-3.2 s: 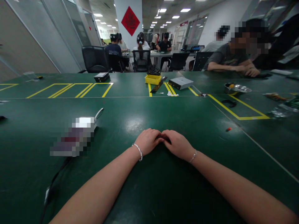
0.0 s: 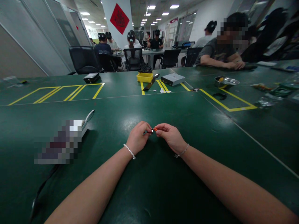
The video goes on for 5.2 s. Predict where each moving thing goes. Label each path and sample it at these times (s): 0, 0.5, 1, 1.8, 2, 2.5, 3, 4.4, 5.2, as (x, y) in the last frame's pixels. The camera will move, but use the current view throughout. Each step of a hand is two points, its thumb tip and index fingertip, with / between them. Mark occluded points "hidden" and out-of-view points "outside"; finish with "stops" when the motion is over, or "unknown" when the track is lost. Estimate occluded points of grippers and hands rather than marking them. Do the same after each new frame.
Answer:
small red plastic cap: (156, 129) (154, 130) (150, 129) (196, 110) (222, 116) (222, 117) stops
small black and silver connector: (150, 131) (150, 132) (148, 130) (194, 111) (219, 117) (220, 118) (221, 120) (211, 112) (152, 132)
left hand: (149, 133)/(151, 134) (149, 133)/(150, 133) (147, 131)/(149, 132) (151, 135)/(153, 131) (151, 137)/(152, 131) (153, 140)/(154, 131) (154, 139)/(155, 130) (150, 134)/(153, 130) (152, 136)/(151, 136)
right hand: (156, 133)/(156, 129) (154, 133)/(152, 129) (154, 136)/(152, 128) (195, 112)/(195, 110) (221, 116)/(221, 115) (218, 116)/(221, 111) (160, 137)/(155, 129) (210, 114)/(209, 112) (191, 116)/(195, 113)

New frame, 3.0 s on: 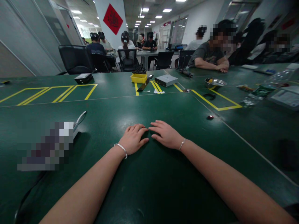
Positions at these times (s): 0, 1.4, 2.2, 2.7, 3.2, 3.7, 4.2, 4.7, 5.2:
small red plastic cap: (211, 117) (211, 117) (211, 117) hidden hidden hidden (152, 133) (149, 132) (145, 132)
small black and silver connector: (209, 118) (201, 111) (145, 132) (144, 133) (144, 131) (144, 134) (146, 137) (144, 136) (141, 134)
left hand: (148, 139)/(148, 130) (144, 134)/(147, 130) (146, 136)/(145, 136) (145, 136)/(144, 136) (145, 134)/(146, 133) (144, 138)/(144, 139) (144, 141)/(144, 140) (144, 139)/(144, 137) (143, 137)/(142, 137)
right hand: (154, 136)/(149, 129) (200, 113)/(199, 111) (183, 115)/(186, 112) (204, 118)/(206, 117) (149, 128)/(150, 126) (149, 131)/(150, 129) (148, 138)/(148, 135) (147, 137)/(147, 133) (146, 134)/(143, 131)

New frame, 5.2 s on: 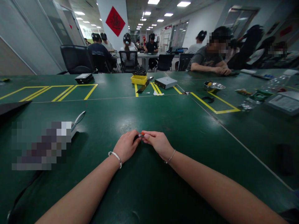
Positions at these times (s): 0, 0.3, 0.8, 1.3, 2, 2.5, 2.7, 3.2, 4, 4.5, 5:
small red plastic cap: (143, 133) (140, 133) (161, 121) (178, 121) (209, 122) (209, 122) (209, 122) (209, 122) (209, 122) hidden hidden
small black and silver connector: (139, 136) (138, 135) (159, 123) (208, 121) (206, 120) (207, 119) (207, 119) (205, 117) (140, 139) stops
left hand: (141, 138)/(140, 139) (140, 138)/(139, 138) (142, 144)/(144, 138) (140, 150)/(145, 140) (143, 148)/(146, 139) (142, 147)/(146, 139) unknown
right hand: (144, 136)/(141, 133) (143, 137)/(140, 133) (163, 121)/(163, 121) (211, 121)/(210, 121) (157, 131)/(154, 126) (205, 120)/(201, 114) (208, 122)/(205, 119) (206, 117)/(206, 117) (151, 133)/(151, 129) (205, 122)/(207, 122) (147, 134)/(151, 134)

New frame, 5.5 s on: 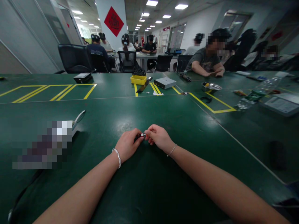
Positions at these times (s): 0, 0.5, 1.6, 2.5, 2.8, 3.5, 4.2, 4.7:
small red plastic cap: hidden (145, 133) hidden (210, 121) (210, 121) (210, 121) (210, 121) hidden
small black and silver connector: (143, 135) (141, 135) (203, 116) (207, 122) (209, 119) (212, 116) (143, 138) (142, 138)
right hand: (144, 132)/(148, 133) (149, 126)/(145, 132) (206, 116)/(205, 116) (145, 141)/(141, 132) (198, 117)/(196, 110) (212, 117)/(211, 116) (146, 138)/(144, 132) (208, 121)/(207, 119)

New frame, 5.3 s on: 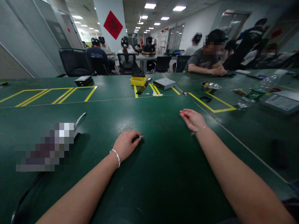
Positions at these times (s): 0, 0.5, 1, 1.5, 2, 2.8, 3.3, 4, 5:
small red plastic cap: hidden (150, 130) (147, 133) (142, 133) (139, 132) hidden hidden (225, 125) (225, 125)
small black and silver connector: (141, 136) (140, 135) (142, 135) (140, 135) (137, 133) (168, 118) (218, 124) (220, 124) (198, 115)
right hand: (185, 113)/(185, 111) (152, 132)/(148, 128) (147, 130)/(147, 131) (144, 130)/(142, 132) (145, 129)/(139, 130) (170, 118)/(168, 117) (221, 121)/(219, 122) (144, 142)/(139, 134) unknown

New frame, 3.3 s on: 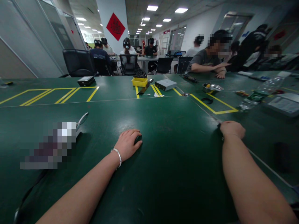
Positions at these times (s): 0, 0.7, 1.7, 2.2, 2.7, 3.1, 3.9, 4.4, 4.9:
small red plastic cap: hidden (226, 126) (226, 126) (226, 126) (226, 126) (226, 126) (180, 127) (155, 128) (150, 130)
small black and silver connector: (219, 126) (221, 126) (200, 117) (191, 113) (168, 125) (141, 138) (142, 139) (141, 135) (142, 134)
right hand: (222, 123)/(220, 124) (145, 143)/(140, 135) unknown

